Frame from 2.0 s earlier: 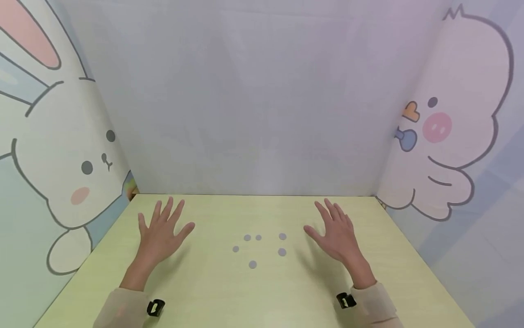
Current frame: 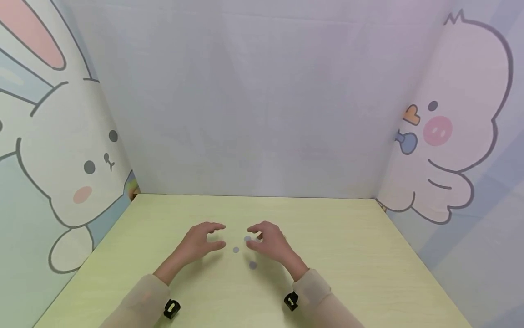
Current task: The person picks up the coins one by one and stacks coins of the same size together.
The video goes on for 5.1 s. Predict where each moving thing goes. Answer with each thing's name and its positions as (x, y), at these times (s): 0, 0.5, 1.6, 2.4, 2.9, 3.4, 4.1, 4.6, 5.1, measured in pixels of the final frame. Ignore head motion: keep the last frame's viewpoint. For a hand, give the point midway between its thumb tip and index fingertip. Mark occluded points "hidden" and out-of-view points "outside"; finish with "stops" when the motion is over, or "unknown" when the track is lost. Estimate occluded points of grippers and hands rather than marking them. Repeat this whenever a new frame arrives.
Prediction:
small silver coin: (236, 250) (236, 250) (236, 250) (236, 250) (235, 249) (233, 250) (228, 254) (225, 257) (222, 259)
left hand: (223, 239) (226, 247) (229, 253) (230, 253) (230, 253) (228, 254) (224, 257) (220, 260) (217, 263)
right hand: (247, 241) (243, 249) (239, 253) (238, 252) (237, 253) (234, 254) (229, 257) (226, 259) (222, 262)

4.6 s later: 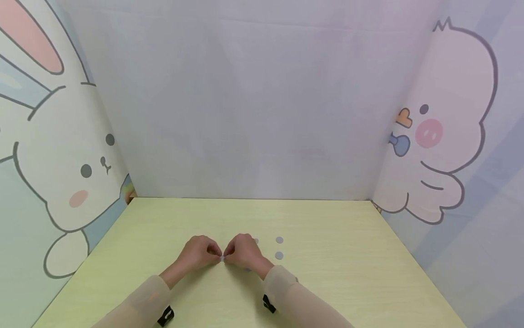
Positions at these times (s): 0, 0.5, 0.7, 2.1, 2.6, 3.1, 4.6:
small silver coin: (223, 259) (219, 261) (216, 263) (199, 274) stops
left hand: (218, 262) (215, 265) (213, 267) (194, 278) stops
right hand: (223, 262) (220, 265) (217, 267) (200, 278) (198, 280) (203, 274) (252, 236)

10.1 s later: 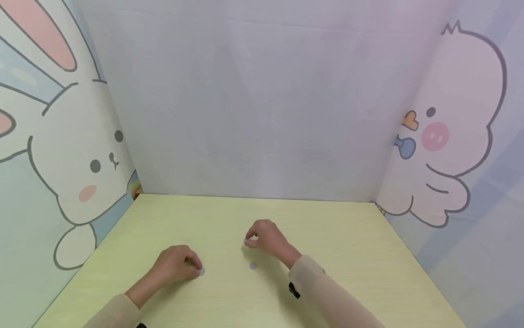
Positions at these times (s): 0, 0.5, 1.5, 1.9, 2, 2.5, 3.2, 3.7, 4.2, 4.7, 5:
small silver coin: (246, 241) (236, 249) (210, 267) (206, 269) (205, 270) stops
right hand: (244, 244) (234, 252) (209, 270) (204, 273) (203, 274) stops

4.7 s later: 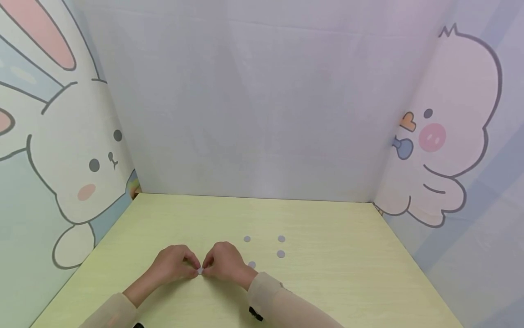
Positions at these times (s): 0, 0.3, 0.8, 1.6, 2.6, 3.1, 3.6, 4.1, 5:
right hand: (200, 276) (200, 276) (200, 276) (200, 276) (231, 258) (245, 262) (252, 266) (254, 271) (245, 273)

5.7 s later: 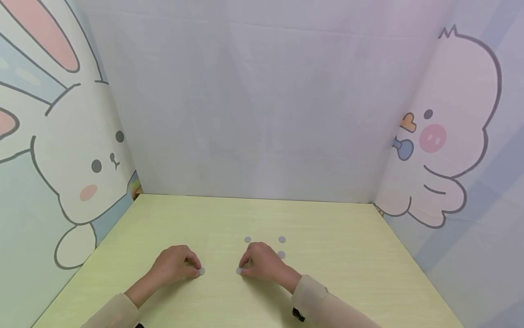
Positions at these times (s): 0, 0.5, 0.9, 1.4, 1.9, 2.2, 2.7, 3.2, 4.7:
left hand: (197, 277) (197, 276) (197, 277) (197, 277) (196, 276) (196, 276) (203, 271) (221, 272) (234, 275)

